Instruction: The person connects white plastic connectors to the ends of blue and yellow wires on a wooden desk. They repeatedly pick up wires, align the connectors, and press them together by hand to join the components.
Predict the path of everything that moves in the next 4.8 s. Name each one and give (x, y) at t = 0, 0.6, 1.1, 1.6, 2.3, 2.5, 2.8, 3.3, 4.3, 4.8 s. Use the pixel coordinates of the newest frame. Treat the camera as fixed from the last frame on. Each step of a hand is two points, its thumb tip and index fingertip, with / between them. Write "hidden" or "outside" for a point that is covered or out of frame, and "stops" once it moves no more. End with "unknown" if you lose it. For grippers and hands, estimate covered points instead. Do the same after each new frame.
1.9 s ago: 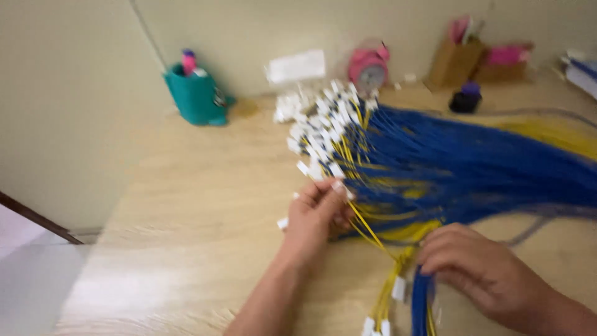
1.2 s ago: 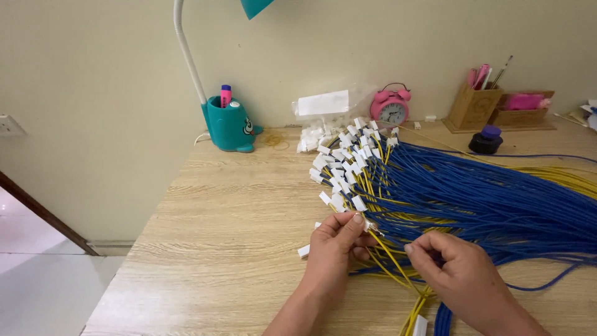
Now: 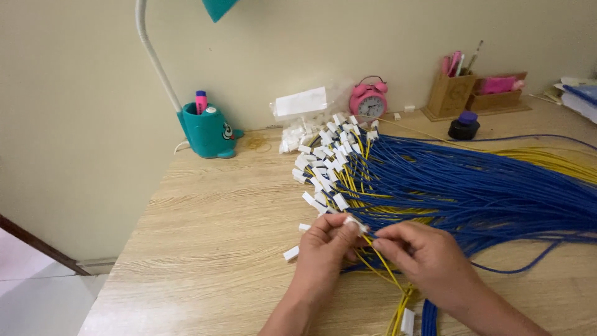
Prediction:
yellow wire with white connector: (355, 225) (354, 221) (342, 220) (341, 218) (341, 218) (341, 218) (341, 218) (341, 218) (341, 218) hidden
yellow wire with white connector: outside outside outside outside outside (384, 266) (375, 248) (383, 251) (372, 241) (368, 243)
blue wire with metal terminal: hidden hidden hidden hidden hidden hidden hidden hidden outside (393, 262)
left hand: (355, 224)/(351, 220) (353, 222)/(350, 211) (344, 225)/(349, 207) (367, 301)/(386, 304) (370, 268)/(386, 271) (372, 285)/(396, 270) (379, 258)/(386, 234) (388, 249)/(390, 261) (372, 236)/(375, 242) (362, 232)/(361, 233)
right hand: (379, 243)/(378, 245) (380, 239)/(374, 221) (414, 314)/(408, 310) (408, 325)/(403, 320) (393, 308)/(403, 310) (402, 283)/(399, 286) (394, 274)/(393, 282) outside outside (401, 268)/(400, 274)

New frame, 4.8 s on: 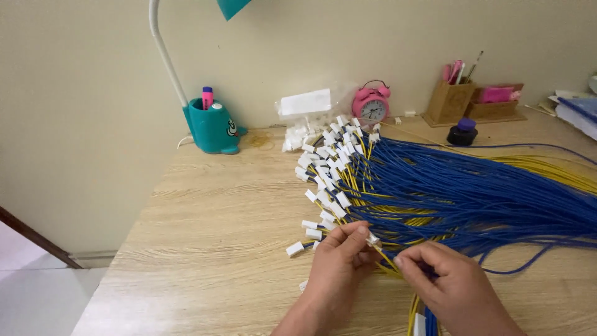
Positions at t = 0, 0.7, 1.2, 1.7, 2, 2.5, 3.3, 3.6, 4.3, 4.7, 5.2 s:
yellow wire with white connector: (370, 238) (372, 239) (364, 206) (366, 199) (362, 195) (360, 198) hidden hidden hidden hidden hidden
blue wire with metal terminal: (394, 258) (401, 257) (391, 217) (384, 206) (379, 200) (376, 204) hidden hidden hidden hidden hidden
left hand: (364, 228)/(363, 229) (366, 230)/(366, 231) (360, 199)/(359, 200) (360, 191)/(359, 191) (356, 189)/(354, 188) (357, 193)/(356, 189) (398, 326)/(390, 288) (351, 249)/(366, 246) (343, 203)/(351, 200) (349, 254)/(359, 225) (348, 259)/(352, 258)
right hand: (402, 263)/(400, 269) (412, 262)/(414, 277) (401, 220)/(405, 233) (390, 209)/(399, 222) (383, 203)/(392, 215) (384, 201)/(383, 210) (456, 284)/(437, 268) (450, 273)/(438, 255) (436, 241)/(426, 231) (439, 254)/(429, 237) (500, 309)/(485, 292)

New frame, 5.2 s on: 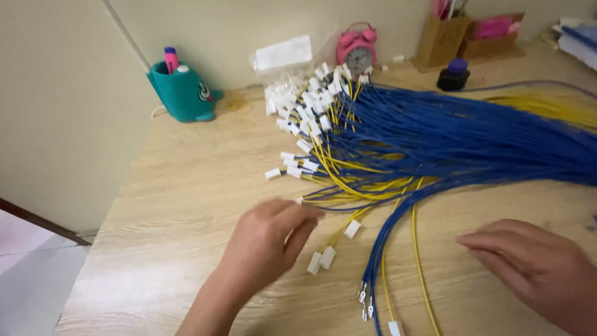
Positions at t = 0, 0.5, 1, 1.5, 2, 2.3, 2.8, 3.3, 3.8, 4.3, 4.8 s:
yellow wire with white connector: (314, 263) (314, 263) (290, 245) (287, 205) (284, 202) (286, 201) (296, 159) (294, 154) (299, 152) (302, 152) (305, 151)
blue wire with metal terminal: hidden hidden hidden hidden (369, 268) (367, 269) (379, 159) (349, 169) stops
left hand: (316, 220)/(321, 218) (337, 283)/(316, 249) (309, 247)/(315, 234) (312, 204)/(308, 187) (305, 199)/(308, 179) (307, 198)/(305, 184) (318, 168)/(316, 155) (318, 162)/(317, 148) (320, 163)/(320, 148) (321, 166)/(323, 149) (325, 165)/(322, 148)
right hand: (474, 255)/(460, 240) (387, 240)/(375, 228) (404, 228)/(391, 219) (385, 223)/(375, 216) (379, 262)/(369, 264) (369, 273)/(369, 269) (388, 166)/(380, 164) (358, 171)/(358, 181) (357, 172)/(368, 192) (361, 169)/(364, 188) (360, 169)/(370, 185)

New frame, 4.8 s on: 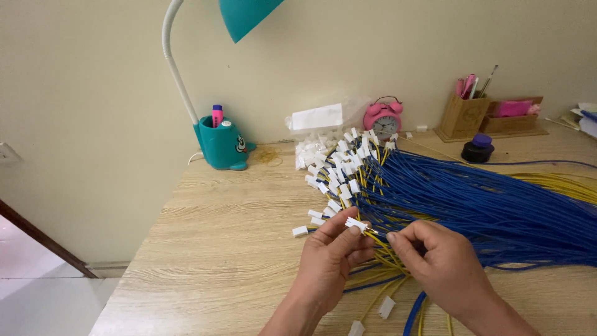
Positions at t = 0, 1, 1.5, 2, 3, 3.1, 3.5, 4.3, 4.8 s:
yellow wire with white connector: (355, 225) (368, 236) (332, 224) hidden hidden hidden hidden hidden hidden
yellow wire with white connector: (355, 329) (355, 329) (355, 329) (355, 329) (355, 329) (355, 329) (355, 329) (355, 269) (354, 239)
blue wire with metal terminal: hidden hidden (403, 329) (413, 273) (402, 271) (400, 275) (398, 264) (413, 266) (387, 235)
left hand: (359, 231)/(355, 212) (372, 241)/(363, 226) (332, 231)/(336, 216) (361, 245)/(368, 228) (377, 251)/(380, 245) (381, 260)/(382, 256) (391, 268)/(383, 246) (353, 267)/(360, 259) (347, 222)/(350, 237)
right hand: (394, 238)/(403, 256) (391, 244)/(396, 255) (409, 328)/(395, 320) (420, 282)/(409, 274) (415, 281)/(404, 286) (410, 281)/(402, 291) (407, 277)/(405, 282) (421, 272)/(413, 273) (393, 236)/(390, 240)

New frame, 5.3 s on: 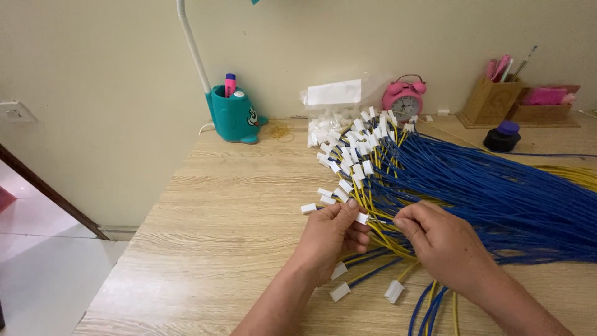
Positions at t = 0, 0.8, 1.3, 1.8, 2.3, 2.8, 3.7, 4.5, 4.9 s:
yellow wire with white connector: (361, 218) (369, 218) (369, 216) (344, 224) (353, 211) (353, 211) (353, 211) (353, 211) hidden
yellow wire with white connector: (394, 291) (394, 291) (394, 291) (394, 291) (404, 249) (427, 219) (413, 230) (417, 224) (417, 222)
left hand: (355, 202)/(362, 216) (365, 203)/(368, 216) (369, 201)/(368, 208) (343, 210)/(339, 201) (361, 303)/(361, 250) (346, 220)/(338, 212) (340, 210)/(334, 216) (342, 217)/(338, 211) (370, 211)/(383, 202)
right hand: (400, 220)/(399, 227) (387, 216)/(396, 223) (384, 218)/(390, 219) (403, 280)/(397, 271) (410, 249)/(405, 253) (419, 228)/(418, 237) (411, 239)/(420, 251) (414, 237)/(414, 245) (411, 235)/(402, 237)

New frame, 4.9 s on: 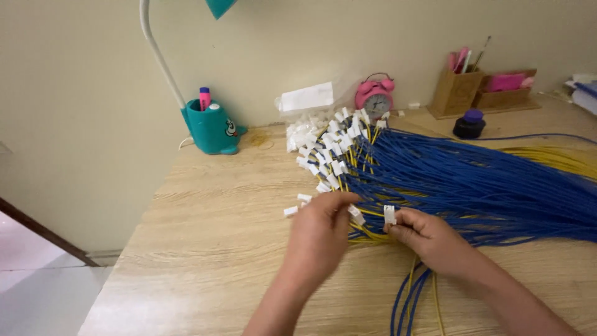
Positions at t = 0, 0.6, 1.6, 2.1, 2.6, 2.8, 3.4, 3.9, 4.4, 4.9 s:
yellow wire with white connector: (390, 215) (379, 220) (363, 226) (363, 227) (364, 226) (364, 228) (361, 225) (359, 218) stops
blue wire with metal terminal: hidden hidden (392, 325) (392, 325) (392, 330) (390, 333) (388, 217) (405, 221) (395, 225) (394, 225)
left hand: (345, 209)/(357, 199) (379, 221)/(378, 210) (365, 222)/(368, 217) (364, 225)/(369, 215) (367, 224)/(368, 217) (367, 225)/(368, 218) (359, 219)/(361, 217) (357, 215)/(357, 213) stops
right hand: (390, 228)/(382, 230) (385, 234)/(386, 234) (420, 275)/(403, 265) (407, 270)/(415, 269) (384, 317)/(387, 316) (382, 319)/(397, 321) (403, 228)/(392, 223) (424, 235)/(404, 227) (407, 231)/(398, 228) (407, 229)/(397, 224)

